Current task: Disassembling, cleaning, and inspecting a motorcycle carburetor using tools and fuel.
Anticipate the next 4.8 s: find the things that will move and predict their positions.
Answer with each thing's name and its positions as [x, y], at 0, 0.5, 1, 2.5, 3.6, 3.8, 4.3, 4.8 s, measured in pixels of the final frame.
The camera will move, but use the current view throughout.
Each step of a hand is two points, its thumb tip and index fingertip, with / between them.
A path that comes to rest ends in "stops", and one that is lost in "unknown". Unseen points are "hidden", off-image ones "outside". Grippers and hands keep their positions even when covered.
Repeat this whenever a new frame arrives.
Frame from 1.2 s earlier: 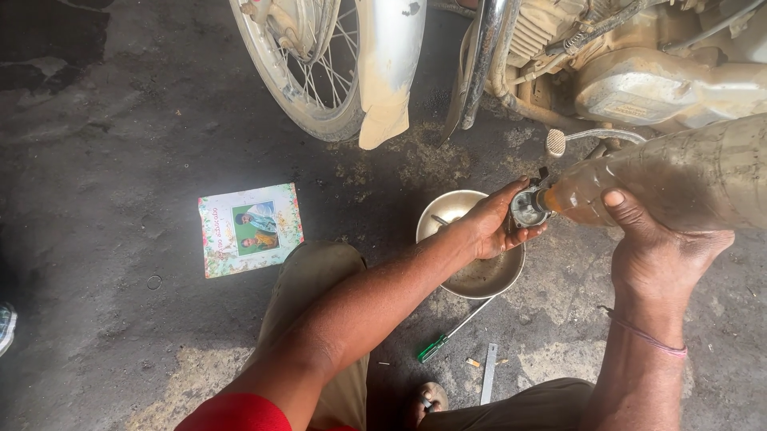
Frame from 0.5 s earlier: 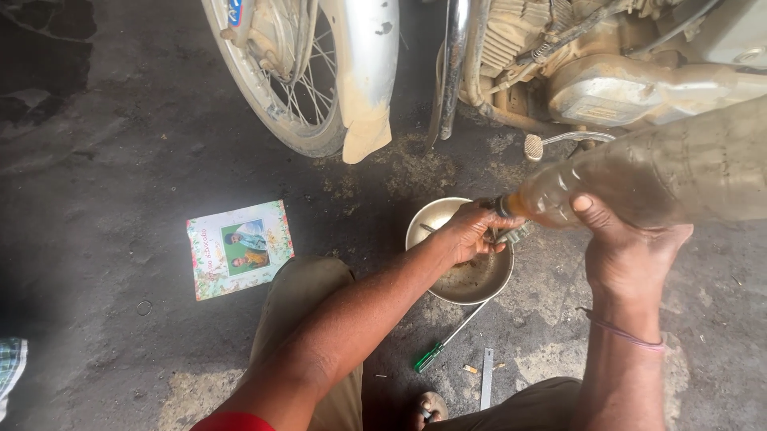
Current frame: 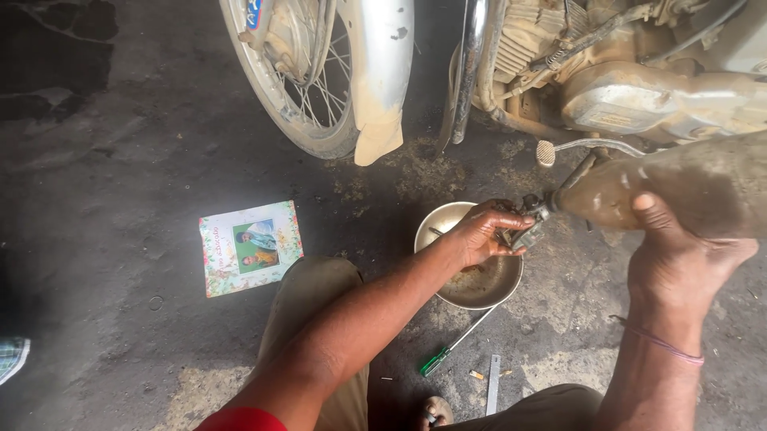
large plastic fuel bottle: [681, 188] [670, 181] [655, 194] [664, 182] [657, 186] [654, 185] [658, 183] [654, 179]
metal carburetor body: [525, 223] [508, 225] [519, 234] [528, 232] [526, 231] [525, 230] [526, 232] [504, 237]
left hand: [524, 218]/[527, 217] [510, 202]/[519, 215] [524, 199]/[538, 228] [532, 250]/[539, 222] [531, 251]/[535, 225] [531, 250]/[536, 223] [530, 251]/[536, 224] [514, 208]/[516, 217]
right hand: [624, 194]/[668, 168] [618, 199]/[659, 172] [630, 205]/[687, 167] [591, 194]/[642, 176] [580, 200]/[626, 180] [577, 202]/[623, 180] [577, 208]/[620, 187] [558, 205]/[616, 168]

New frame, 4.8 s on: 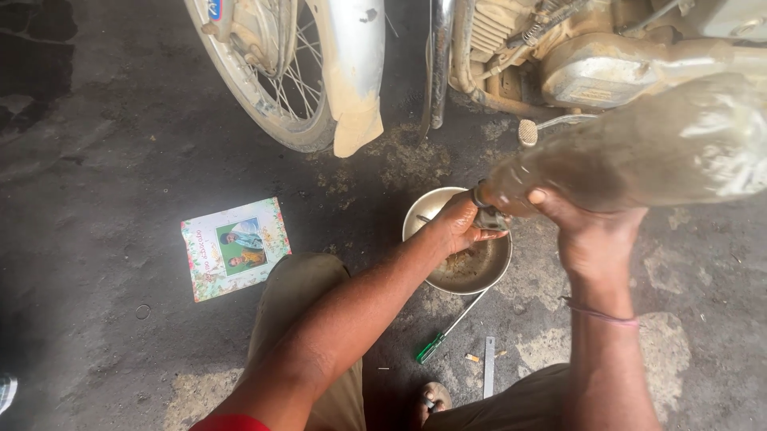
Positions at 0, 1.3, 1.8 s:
large plastic fuel bottle: [635, 150] [737, 103] outside
metal carburetor body: [491, 219] [509, 185] [495, 185]
left hand: [500, 190]/[503, 199] [523, 199]/[523, 194] [506, 163]/[505, 169]
right hand: [539, 183]/[597, 141] [610, 130]/[658, 104] [634, 143]/[679, 107]

